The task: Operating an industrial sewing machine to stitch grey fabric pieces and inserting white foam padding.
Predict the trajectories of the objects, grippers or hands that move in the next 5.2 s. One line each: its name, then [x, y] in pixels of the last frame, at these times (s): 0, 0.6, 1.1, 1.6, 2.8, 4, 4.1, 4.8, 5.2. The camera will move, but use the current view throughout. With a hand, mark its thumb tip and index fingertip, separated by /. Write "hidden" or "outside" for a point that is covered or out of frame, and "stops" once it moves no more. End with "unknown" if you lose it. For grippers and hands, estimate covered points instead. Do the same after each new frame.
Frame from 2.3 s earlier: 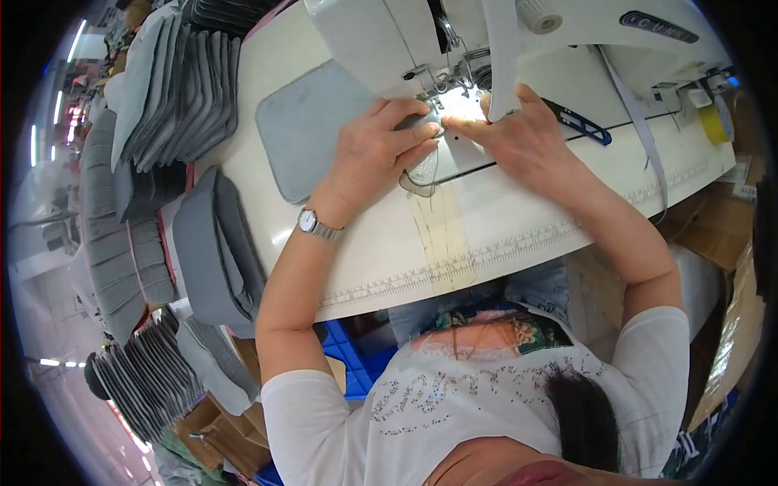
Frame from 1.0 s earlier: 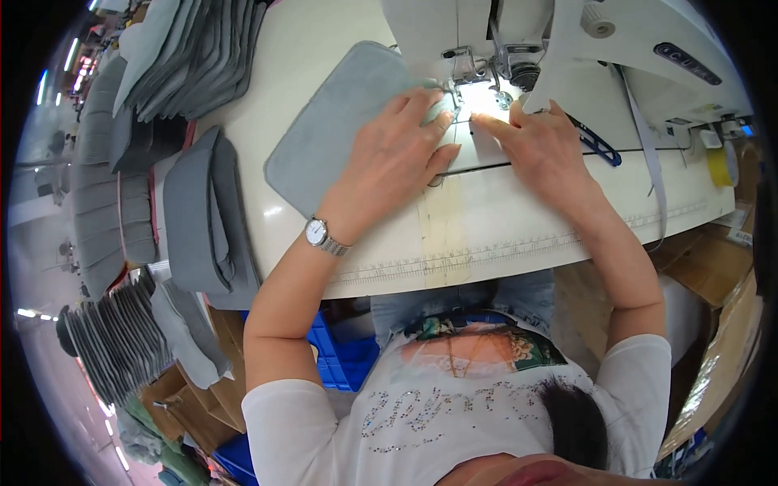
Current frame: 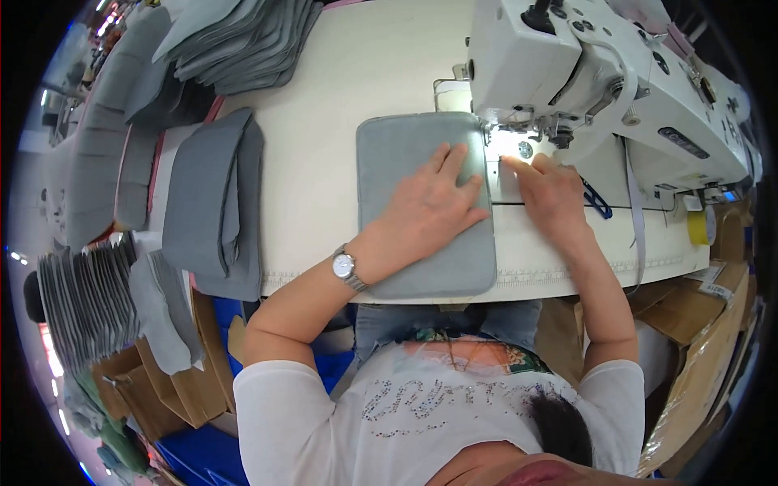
stitched grey padded panel: [423, 204] [386, 203] [392, 197] [287, 206] [131, 52] hidden hidden hidden hidden
dark grey fabric piece: [198, 197] [198, 197] [198, 197] [198, 197] [198, 197] [184, 214] [185, 216] [244, 212] [240, 225]
light grey fabric piece: [160, 313] [160, 313] [160, 313] [160, 313] [160, 313] [160, 313] [160, 313] [170, 310] [159, 335]
right hand: [524, 180]/[506, 161] [517, 162]/[505, 150] [582, 181]/[580, 160] [581, 166]/[578, 151] [576, 184]/[574, 169] [446, 213]/[429, 205] [351, 227]/[338, 211] [274, 162]/[282, 162] [264, 180]/[267, 168]

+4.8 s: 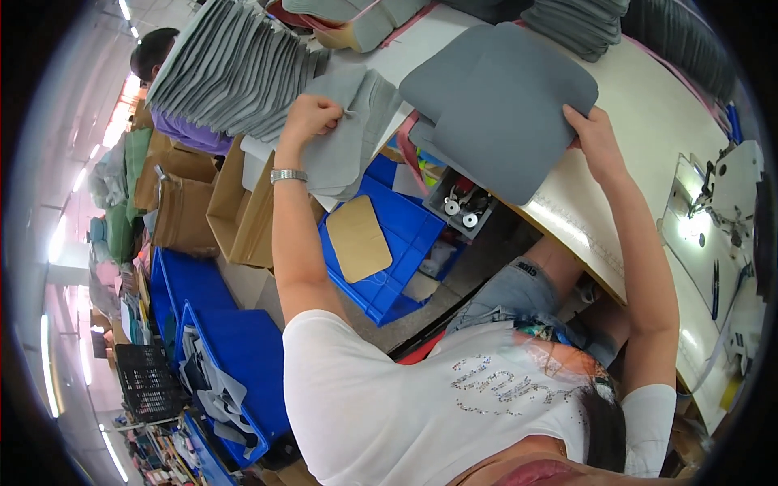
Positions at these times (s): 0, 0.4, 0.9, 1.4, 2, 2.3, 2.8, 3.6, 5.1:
dark grey fabric piece: [511, 115] [513, 120] [632, 159] [646, 195] [645, 191] [647, 205] [645, 219] hidden hidden
light grey fabric piece: [334, 136] [351, 134] [614, 236] [648, 262] [648, 267] [648, 267] [645, 277] [646, 269] [635, 233]
left hand: [337, 116]/[333, 120] [426, 112]/[429, 110] [625, 190]/[630, 165] [646, 215]/[672, 196] [659, 232]/[654, 222] [660, 231]/[653, 220] [659, 237]/[653, 233] [658, 215]/[650, 196] [668, 200]/[670, 186]
right hand: [563, 105]/[557, 109] [557, 109]/[556, 103] [632, 226]/[628, 212] [659, 263]/[665, 243] [657, 270]/[661, 259] [658, 272]/[662, 269] [654, 274]/[657, 280] [652, 297]/[662, 279] [662, 265]/[665, 247]

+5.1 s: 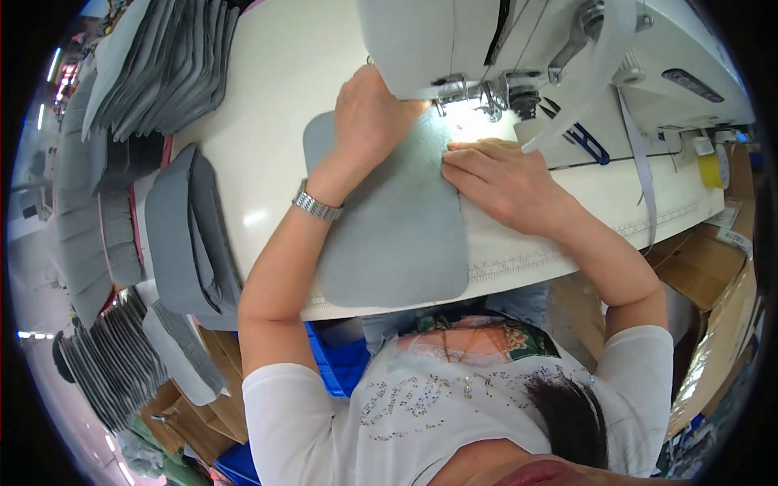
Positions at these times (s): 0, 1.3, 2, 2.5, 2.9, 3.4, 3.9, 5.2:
light grey fabric piece: [391, 213] [392, 217] [387, 187] [386, 187] [381, 161] [379, 134] [350, 86] [363, 166]
left hand: [418, 104]/[405, 88] [427, 289]/[442, 280] [429, 256]/[443, 240] [442, 234]/[456, 194] [436, 179]/[443, 143] [415, 227]/[444, 214] [405, 166]/[427, 158] [417, 233]/[423, 203]
right hand: [470, 187]/[453, 169] [487, 282]/[481, 271] [482, 288]/[482, 281] [494, 297]/[495, 287] [500, 244]/[489, 232] [497, 224]/[481, 202] [496, 168]/[459, 146] [518, 128]/[492, 115]

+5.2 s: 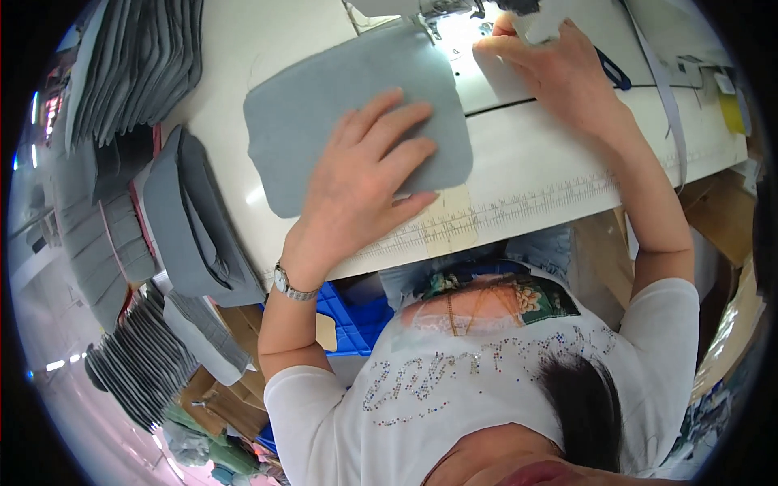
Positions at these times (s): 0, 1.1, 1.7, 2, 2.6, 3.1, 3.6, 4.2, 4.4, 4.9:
light grey fabric piece: [353, 119] [349, 114] [353, 118] [354, 117] [348, 104] [310, 61] [313, 87] [367, 143] [381, 146] [381, 155]
left hand: [423, 185]/[424, 150] [415, 176]/[426, 171] [427, 184]/[444, 172] [431, 189]/[450, 179] [440, 157]/[458, 142] [406, 90]/[421, 72] [413, 87]/[434, 62] [453, 85]/[441, 58] [435, 80]/[426, 66] [434, 249]/[447, 239]
right hand: [523, 62]/[491, 50] [490, 189]/[470, 174] [497, 192]/[483, 174] [503, 201]/[486, 180] [509, 161]/[500, 144] [488, 98]/[465, 82] [482, 88]/[460, 76] [485, 81]/[472, 73] [492, 77]/[472, 67] [498, 231]/[480, 220]

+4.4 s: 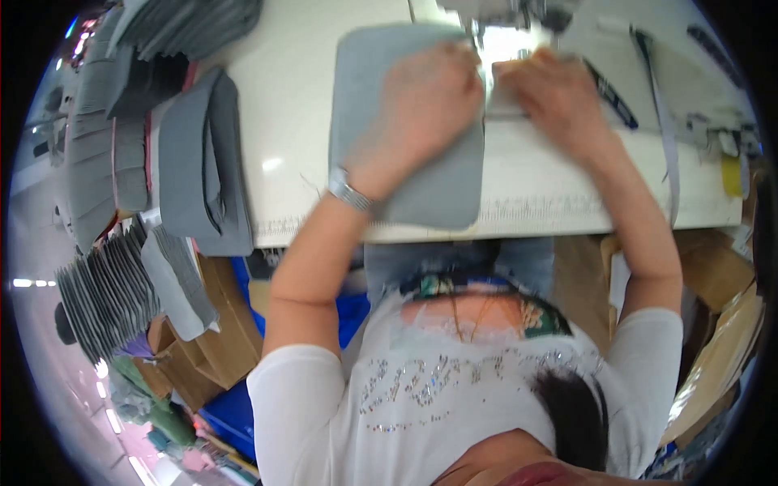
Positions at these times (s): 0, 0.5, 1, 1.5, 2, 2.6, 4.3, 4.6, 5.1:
light grey fabric piece: [407, 128] [408, 131] [410, 122] [411, 117] [416, 100] [403, 44] [424, 5] [401, 18] [409, 35]
white foam padding sheet: hidden hidden hidden hidden hidden hidden [483, 195] [471, 171] [482, 158]
left hand: [470, 81]/[465, 67] [434, 233]/[450, 224] [438, 222]/[449, 212] [461, 159]/[476, 140] [474, 130]/[484, 109] [463, 133]/[472, 118] [385, 53]/[390, 43] [384, 71]/[384, 57] [370, 89]/[375, 82]
right hand: [520, 92]/[505, 78] [499, 227]/[486, 211] [488, 226]/[492, 220] [494, 252]/[486, 234] [512, 212]/[513, 202] [505, 140]/[505, 132] [550, 230]/[575, 178] [548, 209]/[562, 170] [529, 194]/[544, 148]

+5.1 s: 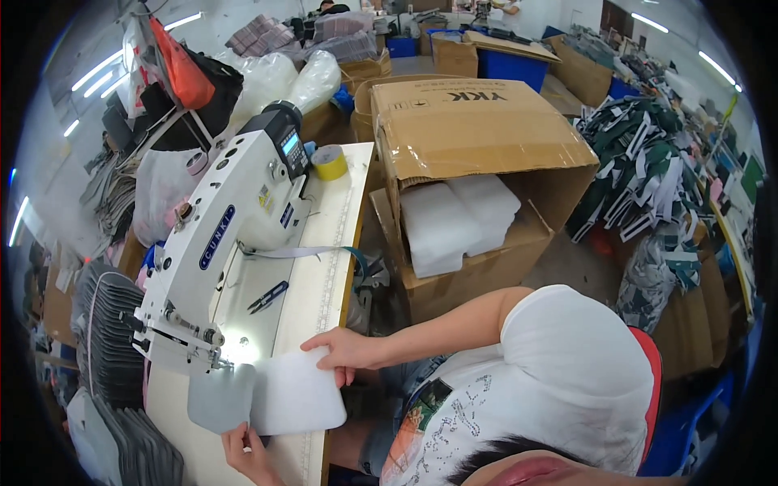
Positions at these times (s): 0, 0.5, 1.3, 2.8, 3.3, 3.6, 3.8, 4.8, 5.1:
white foam padding sheet: [298, 391] [282, 404] [299, 417] [298, 419] [299, 416] [290, 413] [287, 413] [277, 430] [283, 444]
left hand: [245, 432]/[242, 428] [253, 433]/[250, 429] [257, 441]/[255, 436] [265, 418]/[259, 408] [255, 400]/[249, 396] [245, 392]/[245, 394] [250, 390]/[247, 390] [256, 446]/[250, 447] [264, 455]/[256, 455]
right hand: [322, 368]/[304, 349] [301, 381]/[283, 369] [335, 411]/[295, 394] [315, 409]/[289, 413] [317, 397]/[296, 401] [316, 395]/[296, 399] [302, 398]/[283, 402] [277, 409]/[261, 410] [274, 421]/[263, 422]

